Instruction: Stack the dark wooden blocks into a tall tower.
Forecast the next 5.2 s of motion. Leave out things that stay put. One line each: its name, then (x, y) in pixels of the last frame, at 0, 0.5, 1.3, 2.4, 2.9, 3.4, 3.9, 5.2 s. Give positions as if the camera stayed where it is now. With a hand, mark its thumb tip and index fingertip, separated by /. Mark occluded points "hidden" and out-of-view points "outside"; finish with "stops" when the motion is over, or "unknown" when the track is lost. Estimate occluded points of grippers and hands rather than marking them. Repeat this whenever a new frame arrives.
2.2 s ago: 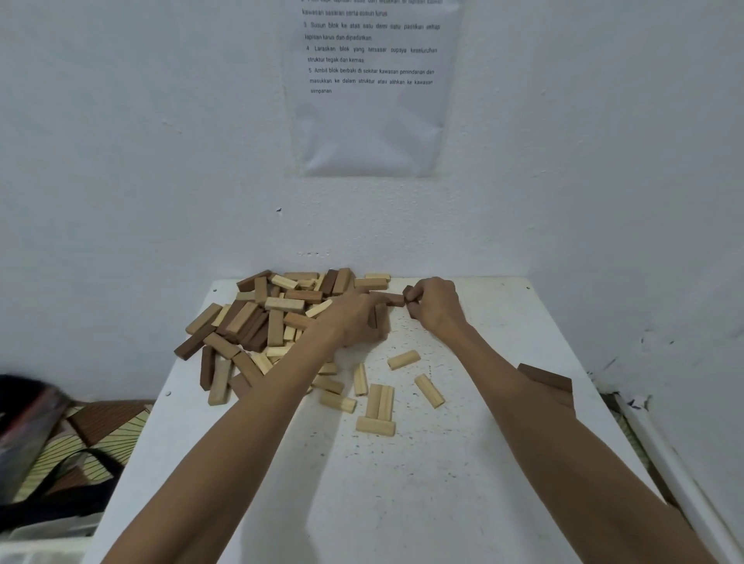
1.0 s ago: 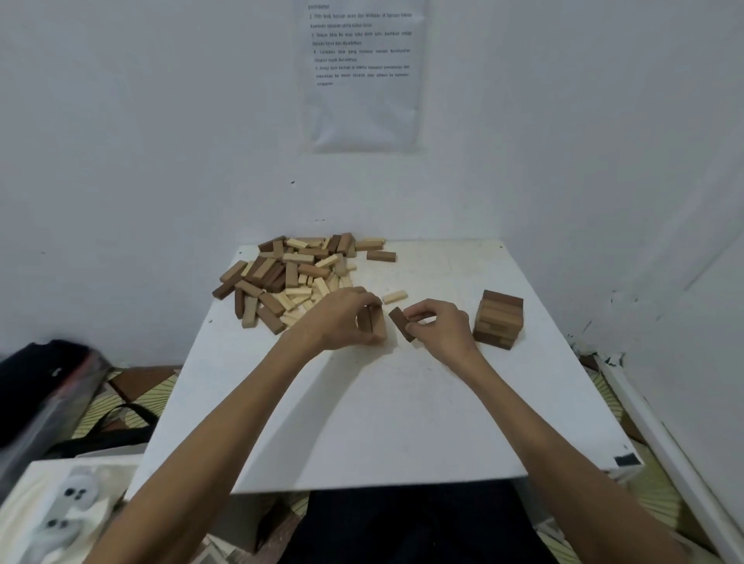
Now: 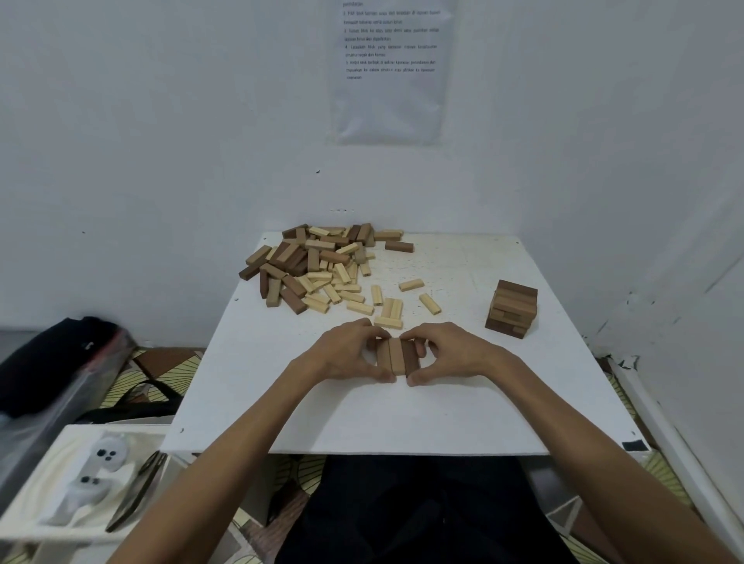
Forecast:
medium brown wooden block: (384, 356) (384, 357) (460, 279) (504, 290) stops
light brown wooden block: (396, 356) (398, 357) (474, 282) (519, 293) stops
very dark brown wooden block: (410, 357) (411, 357) (488, 283) (534, 295) stops
left hand: (394, 376)/(389, 337) (397, 380)/(394, 338) (474, 296)/(475, 269) (514, 301)/(518, 280) (514, 306)/(516, 274) (504, 311)/(514, 270) stops
right hand: (407, 380)/(399, 342) (402, 378)/(402, 341) (476, 300)/(478, 269) (524, 307)/(527, 278) (523, 311)/(526, 276) (525, 316)/(527, 276) (523, 316)/(524, 280) (520, 312)/(524, 279)

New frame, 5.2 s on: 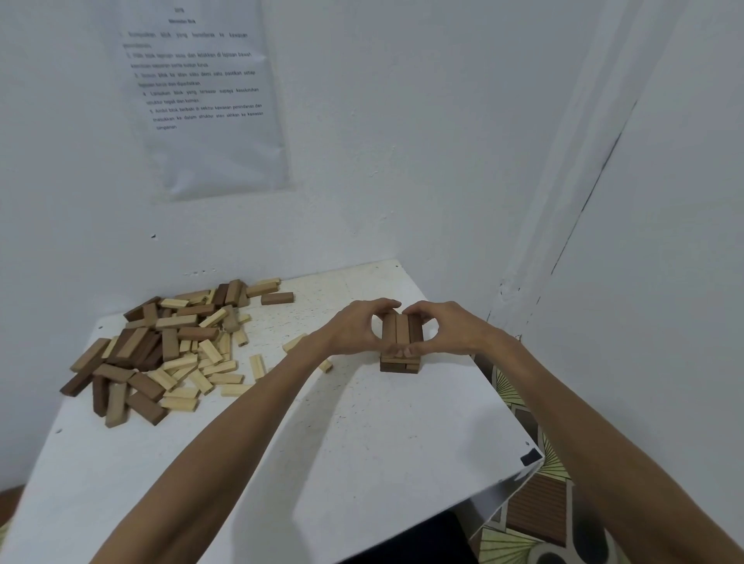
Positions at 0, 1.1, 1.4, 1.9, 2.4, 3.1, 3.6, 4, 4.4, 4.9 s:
brown wooden block: (234, 291) (234, 291) (234, 291) (235, 292) (240, 293) (239, 305) (245, 386) (257, 444) (265, 438) (276, 428)
tan wooden block: (262, 288) (262, 288) (262, 288) (258, 288) (260, 289) (274, 303) (289, 382) (291, 441) (289, 442) (282, 441)
reddish brown wooden block: (277, 298) (277, 298) (277, 298) (270, 298) (264, 297) (273, 311) (289, 394) (295, 454) (296, 454) (287, 452)
left hand: (396, 349)/(397, 305) (287, 349)/(277, 295) (244, 323)/(236, 301) (229, 304)/(229, 290) (240, 299)/(236, 286) (247, 312)/(242, 292) (257, 407)/(246, 375) (265, 469)/(266, 423) (288, 484)/(270, 420) (285, 470)/(264, 426)
right hand: (407, 351)/(405, 313) (314, 334)/(316, 290) (286, 320)/(284, 293) (287, 297)/(276, 292) (277, 297)/(265, 279) (278, 321)/(278, 276) (292, 406)/(286, 356) (305, 460)/(283, 432) (299, 467)/(292, 415) (295, 464)/(286, 416)

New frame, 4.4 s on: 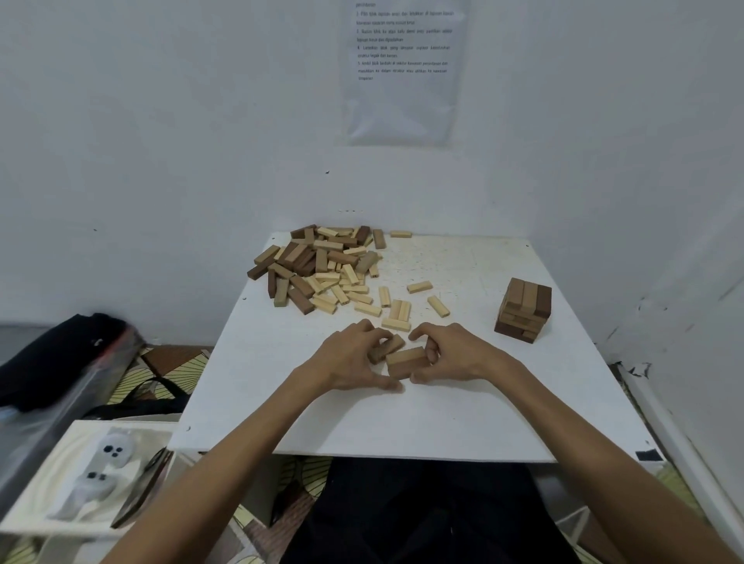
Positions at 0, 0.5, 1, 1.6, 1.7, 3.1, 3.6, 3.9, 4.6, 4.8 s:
brown wooden block: (387, 348) (396, 344) (397, 343) (400, 342) (403, 333) (536, 278) (535, 280) (534, 280) hidden hidden
tan wooden block: (406, 357) (400, 355) (397, 354) (399, 353) (403, 344) (534, 286) (533, 288) (532, 288) hidden hidden
reddish brown wooden block: (409, 369) (402, 365) (398, 364) (400, 363) (404, 354) (532, 294) stops
left hand: (401, 387)/(392, 337) (400, 377)/(386, 340) (394, 378)/(378, 354) (397, 375)/(381, 348) (401, 365)/(387, 337) (524, 300)/(519, 277) (523, 302)/(519, 278) (521, 303)/(519, 277) (452, 258)/(454, 252) (400, 256)/(402, 251)
right hand: (412, 378)/(410, 339) (408, 375)/(405, 339) (405, 378)/(405, 338) (406, 375)/(411, 342) (410, 366)/(416, 333) (537, 305)/(546, 282) (538, 309)/(546, 284) (537, 311)/(546, 284) (490, 265)/(495, 258) (445, 264)/(448, 254)

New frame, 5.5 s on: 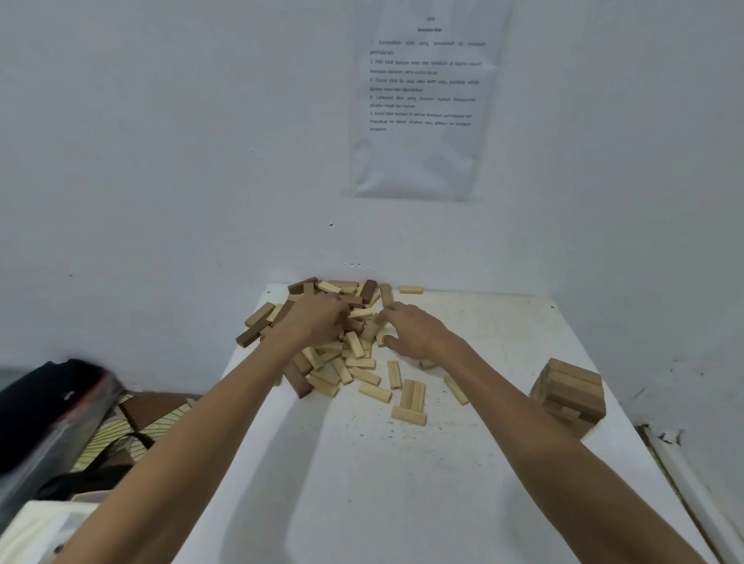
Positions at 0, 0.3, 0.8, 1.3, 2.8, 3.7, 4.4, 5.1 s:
reddish brown wooden block: hidden hidden (382, 322) (387, 315) (381, 457) (390, 485) (387, 480) (460, 415)
grayish tan wooden block: (372, 329) (372, 329) (381, 337) (378, 333) (397, 473) (407, 485) (404, 480) (479, 420)
tan brown wooden block: (387, 295) (386, 295) (402, 309) (409, 313) (417, 505) (424, 489) (423, 483) (499, 424)
left hand: (340, 320)/(342, 319) (349, 324)/(352, 314) (385, 322)/(370, 322) (396, 313)/(380, 305) (392, 452)/(390, 455) (405, 527)/(394, 464) (404, 516)/(396, 450) (477, 453)/(472, 396)
right hand: (386, 338)/(378, 321) (400, 317)/(391, 304) (416, 321)/(416, 315) (414, 318)/(422, 320) (437, 519)/(431, 497) (413, 524)/(413, 449) (408, 514)/(408, 452) (488, 456)/(484, 398)

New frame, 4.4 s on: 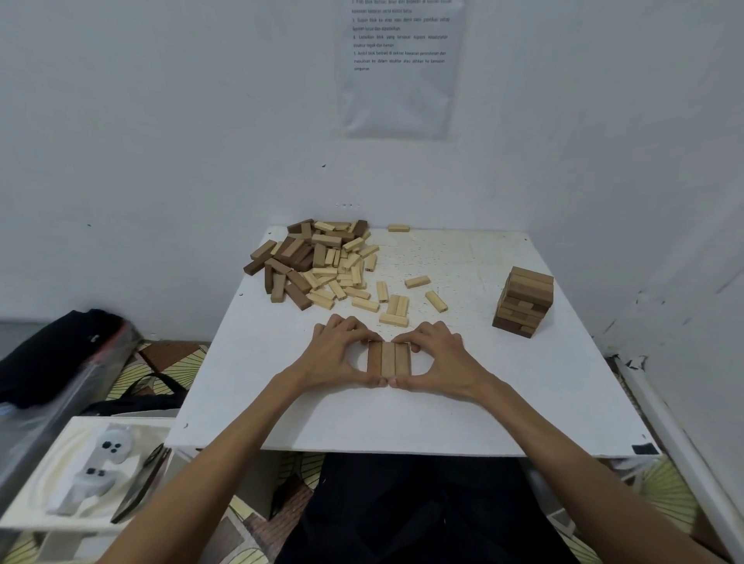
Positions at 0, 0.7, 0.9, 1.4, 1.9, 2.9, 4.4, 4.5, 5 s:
reddish brown wooden block: (374, 361) (431, 301) (464, 281) (521, 272) stops
grayish tan wooden block: (388, 361) (446, 303) (479, 284) (536, 275) stops
tan brown wooden block: (403, 362) (462, 305) (494, 286) (551, 279) stops
left hand: (387, 382)/(382, 341) (442, 322)/(442, 288) (475, 300)/(476, 271) (527, 287)/(532, 260) (527, 287)/(530, 262) (518, 292)/(520, 251) (297, 296)/(302, 293) (289, 305)/(294, 299) (301, 310)/(292, 301)
right hand: (390, 380)/(392, 341) (451, 325)/(451, 288) (482, 304)/(485, 271) (539, 292)/(542, 262) (538, 292)/(542, 263) (551, 281)/(553, 253) (338, 293)/(332, 286) (330, 292)/(320, 286) (333, 293)/(319, 283)

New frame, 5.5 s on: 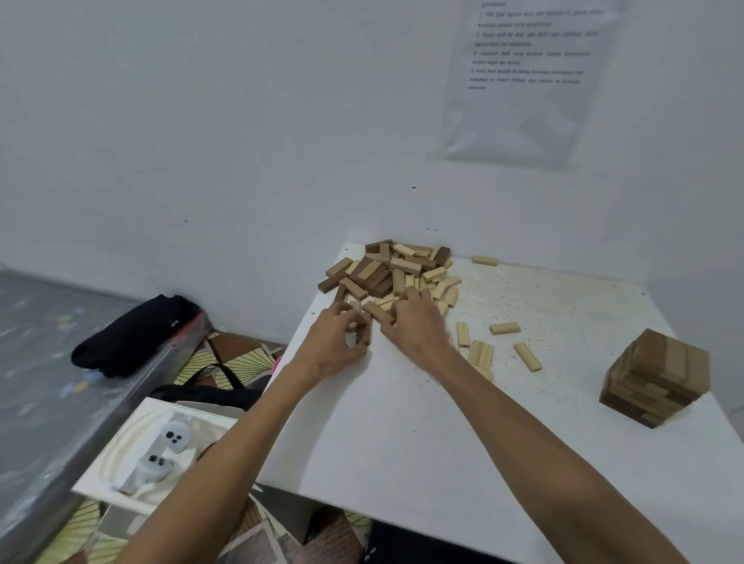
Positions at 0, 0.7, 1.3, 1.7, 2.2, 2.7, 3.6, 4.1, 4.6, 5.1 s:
grayish brown wooden block: (352, 333) (368, 327) (457, 397) (455, 397) (459, 395) (462, 395) (464, 395) (482, 384) (604, 326) (698, 312)
dark brown wooden block: (364, 330) (372, 335) (452, 405) (448, 407) (457, 404) (458, 402) (459, 402) (476, 391) (586, 336) (671, 325)
warm brown wooden block: (379, 314) (413, 338) (464, 425) (467, 423) (460, 417) (459, 415) (458, 415) (474, 403) (580, 349) (666, 338)
left hand: (367, 343)/(365, 330) (370, 348)/(371, 337) (443, 416)/(448, 406) (447, 435)/(434, 362) (453, 433)/(442, 386) (452, 431)/(439, 392) (447, 425)/(434, 401) (463, 415)/(462, 370) (563, 357)/(562, 328) (643, 343)/(640, 316)
right hand: (381, 309)/(397, 325) (425, 345)/(437, 343) (486, 434)/(482, 423) (473, 433)/(479, 377) (470, 432)/(468, 375) (466, 429)/(467, 384) (465, 433)/(467, 384) (483, 419)/(492, 379) (594, 367)/(606, 333) (681, 353)/(692, 322)

